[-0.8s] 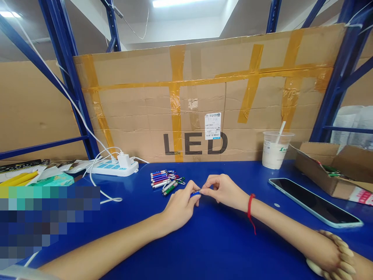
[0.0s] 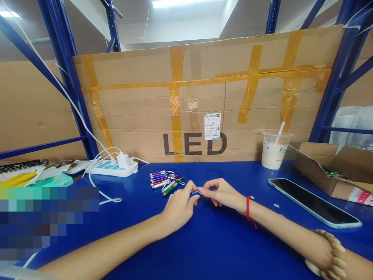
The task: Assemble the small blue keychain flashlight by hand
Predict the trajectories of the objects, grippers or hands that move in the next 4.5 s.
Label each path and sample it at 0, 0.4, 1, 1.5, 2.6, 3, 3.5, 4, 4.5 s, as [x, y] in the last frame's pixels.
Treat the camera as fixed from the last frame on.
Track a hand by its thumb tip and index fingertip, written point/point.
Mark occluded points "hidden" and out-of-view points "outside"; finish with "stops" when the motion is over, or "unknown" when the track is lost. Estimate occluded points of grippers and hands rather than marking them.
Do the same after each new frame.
right hand: [196, 189]/[203, 198] [197, 187]/[199, 187] [199, 192]/[202, 192] [199, 191]/[203, 194] [195, 191]/[204, 200] [195, 188]/[204, 198] [196, 186]/[202, 196] [198, 184]/[199, 187] [200, 194]/[203, 193]

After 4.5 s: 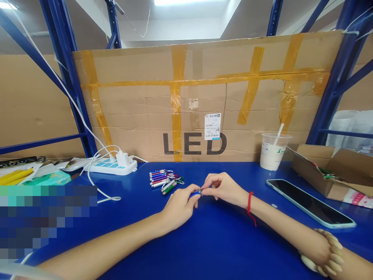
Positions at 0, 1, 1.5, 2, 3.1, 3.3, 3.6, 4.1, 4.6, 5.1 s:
right hand: [199, 193]/[202, 192] [198, 191]/[202, 196] [196, 191]/[206, 201] [197, 184]/[202, 191] [201, 190]/[200, 193] [201, 191]/[200, 193] [200, 190]/[199, 193] [199, 191]/[199, 193] [199, 193]/[201, 196] [195, 194]/[205, 199]

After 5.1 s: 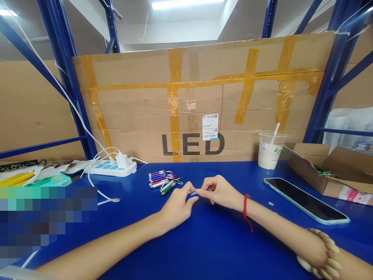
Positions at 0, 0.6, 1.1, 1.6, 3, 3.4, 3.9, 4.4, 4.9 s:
left hand: [196, 195]/[195, 197] [196, 197]/[197, 199] [195, 197]/[197, 198] [196, 195]/[201, 195] [197, 195]/[199, 200] [195, 190]/[196, 197] [196, 192]/[197, 199] [196, 195]/[201, 190] [197, 196]/[203, 194]
right hand: [193, 193]/[203, 198] [195, 192]/[204, 201] [196, 192]/[205, 199] [194, 190]/[204, 198] [197, 188]/[204, 198] [194, 184]/[199, 187] [195, 189]/[197, 190] [195, 190]/[198, 193] [193, 186]/[202, 201]

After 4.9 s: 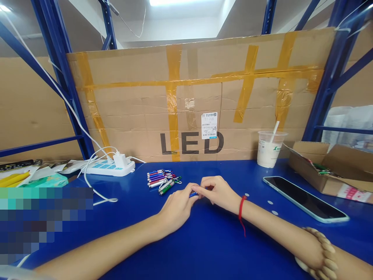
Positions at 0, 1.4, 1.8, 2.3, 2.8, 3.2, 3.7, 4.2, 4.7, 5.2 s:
small blue keychain flashlight: [193, 194] [191, 190] [190, 191] [190, 185] [192, 188] stops
left hand: [195, 195]/[201, 193] [195, 189]/[198, 195] [195, 189]/[198, 193] [192, 184]/[196, 192] [194, 186]/[196, 197] [196, 189]/[200, 198] [197, 188]/[199, 197] [195, 192]/[199, 188] stops
right hand: [192, 186]/[201, 200] [194, 185]/[198, 189] [193, 185]/[199, 190] [194, 185]/[194, 183] [196, 185]/[197, 186] [196, 188]/[200, 190] [195, 184]/[199, 186] [193, 189]/[199, 192] [192, 187]/[198, 192] [194, 189]/[198, 189]

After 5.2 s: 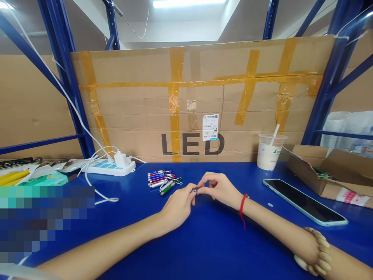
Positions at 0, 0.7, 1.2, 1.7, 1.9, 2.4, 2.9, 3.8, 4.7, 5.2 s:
left hand: [194, 191]/[199, 197] [193, 193]/[201, 189] [192, 189]/[198, 187] [193, 188]/[197, 186] [195, 188]/[198, 186] [196, 190]/[197, 185] [196, 192]/[197, 187] stops
right hand: [196, 190]/[199, 190] [194, 186]/[200, 200] [193, 183]/[199, 195] [193, 185]/[196, 191] [194, 184]/[195, 190] [194, 184]/[195, 189] [192, 187]/[193, 191] [191, 187]/[193, 194] [194, 183]/[192, 191] [194, 184]/[191, 181]

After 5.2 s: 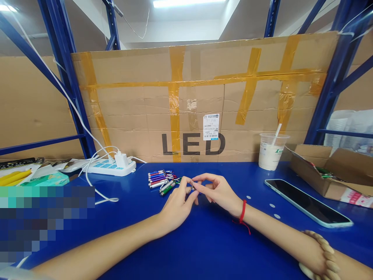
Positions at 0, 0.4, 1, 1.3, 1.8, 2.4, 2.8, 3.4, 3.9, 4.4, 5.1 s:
left hand: [198, 189]/[196, 189] [197, 189]/[199, 191] [197, 190]/[199, 194] [198, 191]/[200, 193] [199, 192]/[200, 194] [197, 190]/[198, 195] [197, 189]/[198, 195] [198, 190]/[198, 195] [198, 191]/[198, 193] [196, 189]/[197, 198] [197, 189]/[196, 199]
right hand: [194, 184]/[191, 182] [194, 184]/[194, 187] [194, 185]/[193, 187] [194, 186]/[195, 188] [194, 187]/[198, 191] [194, 185]/[193, 189] [194, 185]/[194, 188] [194, 185]/[194, 188] [194, 185]/[200, 182] [194, 185]/[195, 188] [193, 187]/[196, 190]

